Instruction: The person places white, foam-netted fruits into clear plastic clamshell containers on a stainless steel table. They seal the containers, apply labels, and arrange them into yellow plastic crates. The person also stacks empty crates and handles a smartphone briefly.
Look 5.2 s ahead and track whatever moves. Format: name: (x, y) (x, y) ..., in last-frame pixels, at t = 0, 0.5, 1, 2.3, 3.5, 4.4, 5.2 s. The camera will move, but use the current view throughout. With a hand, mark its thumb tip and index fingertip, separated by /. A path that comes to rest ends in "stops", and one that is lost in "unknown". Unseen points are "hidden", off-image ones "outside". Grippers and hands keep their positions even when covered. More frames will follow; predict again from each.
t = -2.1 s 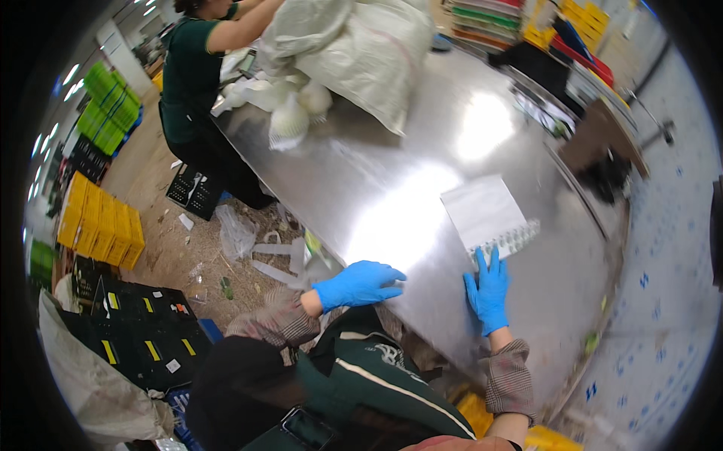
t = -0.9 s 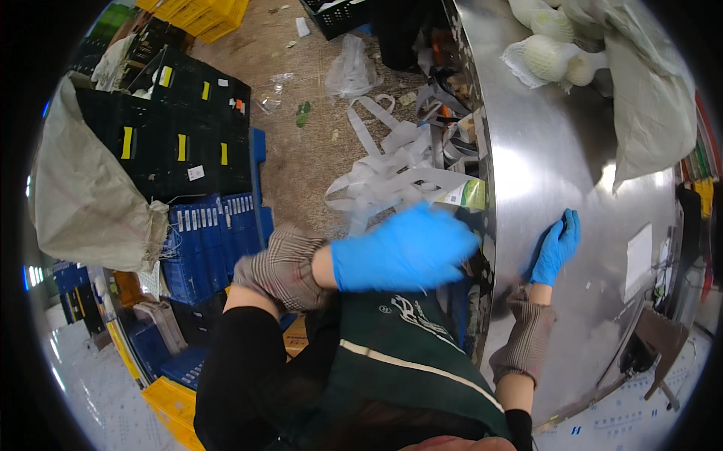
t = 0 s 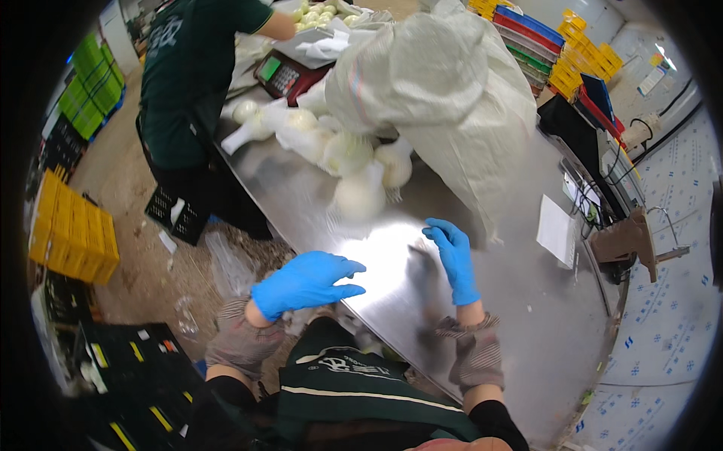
large white woven sack: (443, 101) (456, 47) (480, 71) (445, 80) stops
stack of clear clamshell containers: hidden hidden (452, 151) (528, 246) (515, 197) (514, 219) (514, 219)
white foam-netted fruit: (359, 197) (359, 197) (359, 197) (384, 228) (393, 230) (402, 274) (430, 298)
clear plastic clamshell container: hidden hidden hidden hidden hidden (452, 270) (445, 290)
left hand: (364, 296)/(365, 270) (414, 88)/(415, 70) (473, 85)/(466, 60) (388, 246)/(406, 195) (394, 252)/(397, 198) (395, 237)/(423, 242) (431, 215)/(434, 233)
right hand: (434, 231)/(432, 221) (433, 125)/(440, 117) (455, 186)/(456, 180) (515, 288)/(518, 279) (509, 222)/(514, 220) (446, 324)/(445, 311) (451, 325)/(456, 317)

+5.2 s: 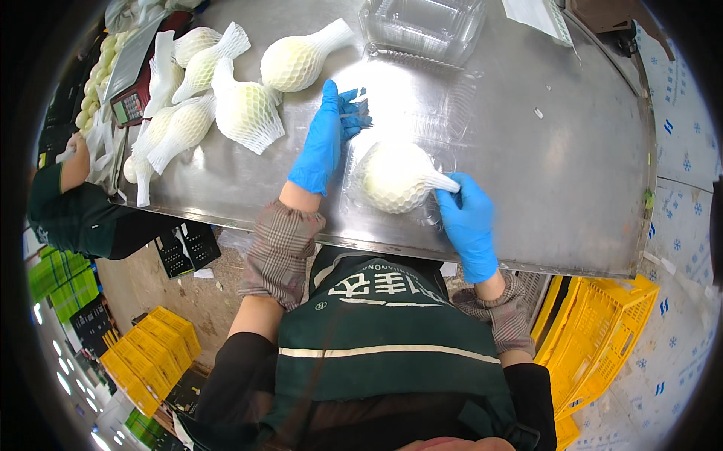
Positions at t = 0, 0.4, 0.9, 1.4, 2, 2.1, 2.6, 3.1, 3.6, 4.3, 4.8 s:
white label sheet: (537, 16) (537, 16) (537, 16) (537, 16) (537, 16) (537, 16) (537, 16) (537, 16) (537, 16) outside outside
stack of clear clamshell containers: (421, 25) (421, 25) (421, 25) (421, 25) (421, 25) (421, 25) (421, 25) (421, 25) (421, 25) (421, 25) outside
white foam-netted fruit: (396, 176) (396, 169) (395, 174) (468, 143) (437, 165) (434, 164) (435, 153) (440, 155) (436, 157) (535, 200) (558, 204)
clear plastic clamshell container: (412, 152) (399, 175) (398, 175) (473, 144) (441, 163) (440, 163) (439, 149) (444, 162) (435, 160) (530, 179) (530, 179)
left hand: (330, 87)/(358, 96) (342, 188)/(339, 167) (352, 217)/(348, 209) (422, 175)/(430, 175) (354, 181)/(355, 158) (349, 176)/(351, 151) (378, 111)/(394, 93) (395, 207)/(374, 173) (380, 198)/(375, 194) (463, 80)/(438, 89) outside
right hand: (444, 188)/(447, 174) (462, 201)/(451, 191) (446, 210)/(444, 207) (474, 197)/(480, 197) (478, 197)/(485, 178) (467, 191)/(487, 165) (422, 178)/(434, 131) (492, 172)/(479, 160) (475, 186)/(474, 183) (525, 14)/outside outside

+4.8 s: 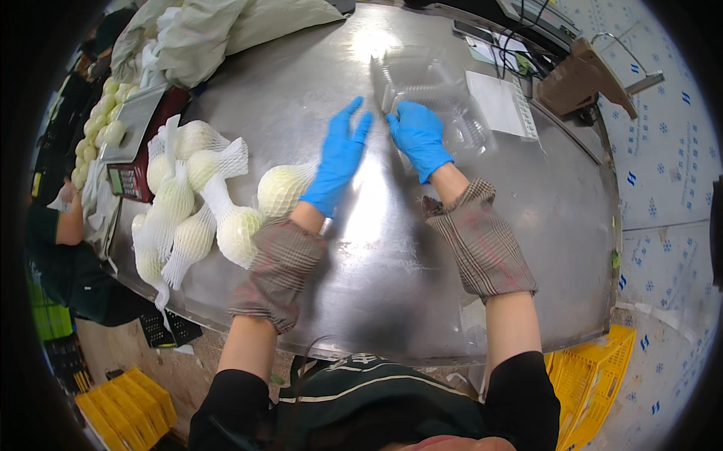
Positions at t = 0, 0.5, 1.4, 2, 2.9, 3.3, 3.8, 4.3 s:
stack of clear clamshell containers: (432, 104) (423, 111) (407, 101) (406, 121) (406, 121) (406, 121) (406, 121) (406, 104)
white foam-netted fruit: (518, 303) (537, 301) (558, 298) (576, 295) (576, 295) (582, 311) (596, 308) (608, 305)
white foam-netted fruit: (282, 191) (282, 191) (301, 250) (380, 275) (403, 282) (527, 318) hidden hidden
white foam-netted fruit: (241, 235) (241, 235) (241, 235) (241, 235) (241, 235) (241, 235) (241, 235) (304, 233)
clear plastic clamshell container: (474, 319) (531, 303) (555, 301) (574, 298) (574, 298) (580, 313) (595, 310) (608, 308)
clear plastic clamshell container: hidden hidden hidden (372, 237) (407, 279) (529, 313) hidden hidden
left hand: (367, 117)/(351, 99) (393, 139)/(372, 107) (267, 263)/(303, 190) (367, 244)/(342, 215) (364, 311)/(349, 283) (525, 326)/(513, 270) (401, 239)/(388, 208) (326, 253)/(292, 200)
right hand: (391, 123)/(399, 115) (506, 334)/(507, 320) (423, 112)/(417, 97) (427, 280)/(437, 261) (464, 269)/(464, 258) (554, 320)/(575, 305) (573, 210)/(570, 198) (448, 93)/(455, 86)

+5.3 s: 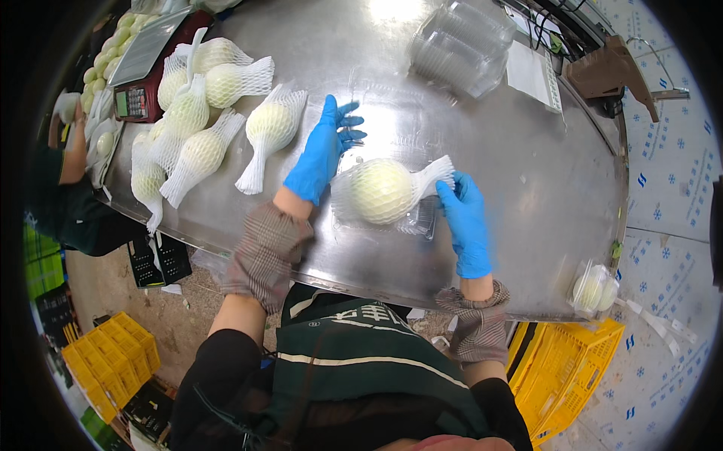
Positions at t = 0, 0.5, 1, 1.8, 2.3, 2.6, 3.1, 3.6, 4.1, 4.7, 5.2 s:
white foam-netted fruit: (382, 191) (382, 196) (574, 292) stops
white foam-netted fruit: (271, 124) (271, 124) (271, 124) (353, 154) (395, 208) (390, 207) (398, 204) (519, 240) (541, 278) (545, 286) (545, 286)
pair of white fruits in one foam net: hidden hidden hidden (246, 153) (246, 153) (246, 153) (246, 153) (246, 153) (246, 153) (246, 153) (255, 138)
clear plastic clamshell container: (387, 163) (388, 199) (573, 293) stops
clear plastic clamshell container: hidden hidden hidden (419, 127) (385, 183) (390, 215) (404, 208) (514, 242) (532, 276) (528, 287) (534, 288)
left hand: (334, 99)/(356, 111) (337, 224)/(335, 221) (316, 161)/(303, 147) (352, 171)/(369, 118) (343, 137)/(329, 134) (338, 225)/(332, 186) (349, 241)/(345, 227) (486, 231)/(488, 201) (513, 296)/(514, 252) (501, 302)/(502, 266) (264, 158)/(233, 119)
right hand: (441, 181)/(439, 173) (428, 234)/(428, 229) (557, 249)/(558, 247) (430, 175)/(429, 174) (441, 214)/(450, 209) (442, 226)/(432, 211) (439, 238)/(437, 237) (585, 252)/(594, 244) (609, 294)/(614, 291) (536, 134)/(532, 119) (466, 21)/(472, 30)

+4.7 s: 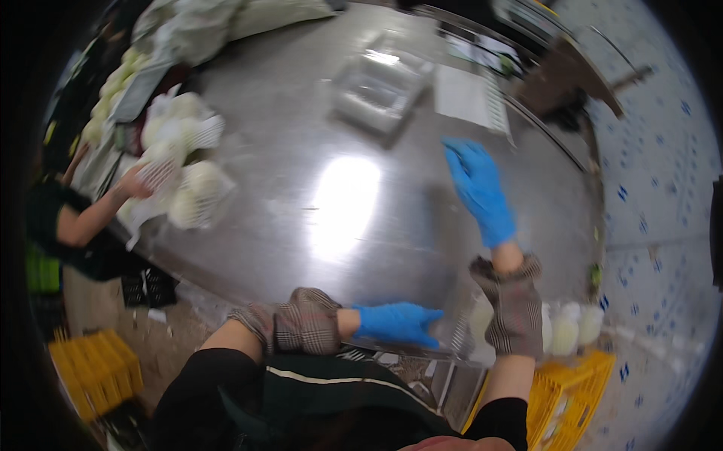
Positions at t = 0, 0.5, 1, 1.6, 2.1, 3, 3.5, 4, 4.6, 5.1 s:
pair of white fruits in one foam net: (198, 194) (208, 180) (229, 198) (225, 197) (318, 240) (373, 276) (396, 314) stops
white foam-netted fruit: (164, 198) (164, 198) (164, 198) (164, 198) (164, 198) (164, 198) (164, 198) (173, 191) (248, 227) (261, 233)
clear plastic clamshell container: hidden hidden (342, 201) (347, 219) (347, 219) (374, 278) (388, 315) stops
clear plastic clamshell container: hidden hidden hidden hidden hidden hidden hidden (255, 116) (213, 198) (225, 225)
left hand: (431, 341)/(439, 303) (215, 197)/(192, 163) (231, 217)/(238, 179) (231, 218)/(226, 170) (315, 233)/(318, 181) (307, 267)/(318, 251) (304, 264)/(306, 234) (177, 199)/(176, 180) (249, 180)/(236, 170) (241, 272)/(241, 258)
right hand: (451, 155)/(449, 140) (368, 55)/(381, 63) (335, 281)/(338, 272) (237, 228)/(264, 177) (340, 276)/(381, 251) (424, 301)/(428, 294) (391, 121)/(386, 113) (341, 169)/(330, 156) (304, 228)/(319, 213) (323, 258)/(328, 251)

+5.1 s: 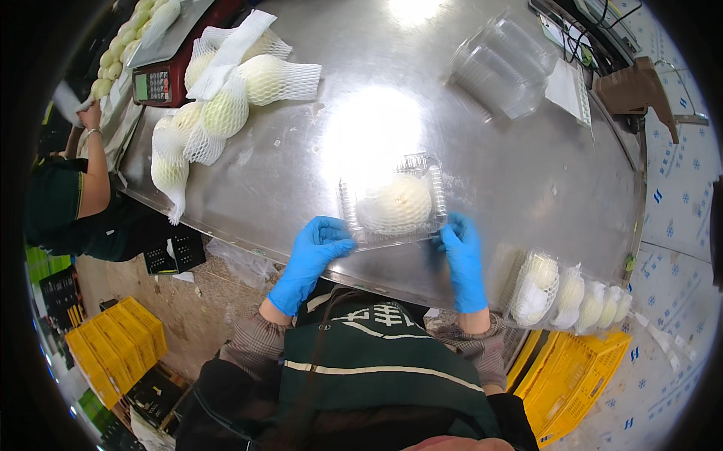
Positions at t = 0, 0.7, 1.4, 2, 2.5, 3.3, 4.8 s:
stack of clear clamshell containers: (504, 70) (504, 70) (504, 70) (504, 70) (504, 70) (500, 70) (489, 48)
white foam-netted fruit: (398, 203) (498, 280) (482, 270) (482, 270) (482, 270) (482, 270) hidden
white foam-netted fruit: (262, 80) (262, 80) (282, 67) (362, 169) (361, 170) (432, 247) (432, 247)
white foam-netted fruit: (225, 113) (225, 113) (225, 113) (225, 113) (225, 113) (225, 113) (338, 136)
clear plastic clamshell container: (394, 202) (496, 280) (475, 269) (475, 269) (475, 269) (475, 269) hidden
clear plastic clamshell container: hidden hidden (448, 62) (366, 142) (359, 174) (427, 246) (427, 246)
left hand: (350, 243)/(343, 226) (448, 313)/(464, 272) (270, 74)/(267, 43) (355, 119)/(324, 104) (307, 208)/(307, 201) (383, 247)/(383, 209) (284, 166)/(284, 151)
right hand: (443, 226)/(444, 218) (541, 143)/(542, 126) (451, 149)/(443, 135) (420, 182)/(428, 157) (407, 211)/(408, 205) (510, 112)/(509, 97) (402, 152)/(399, 153)

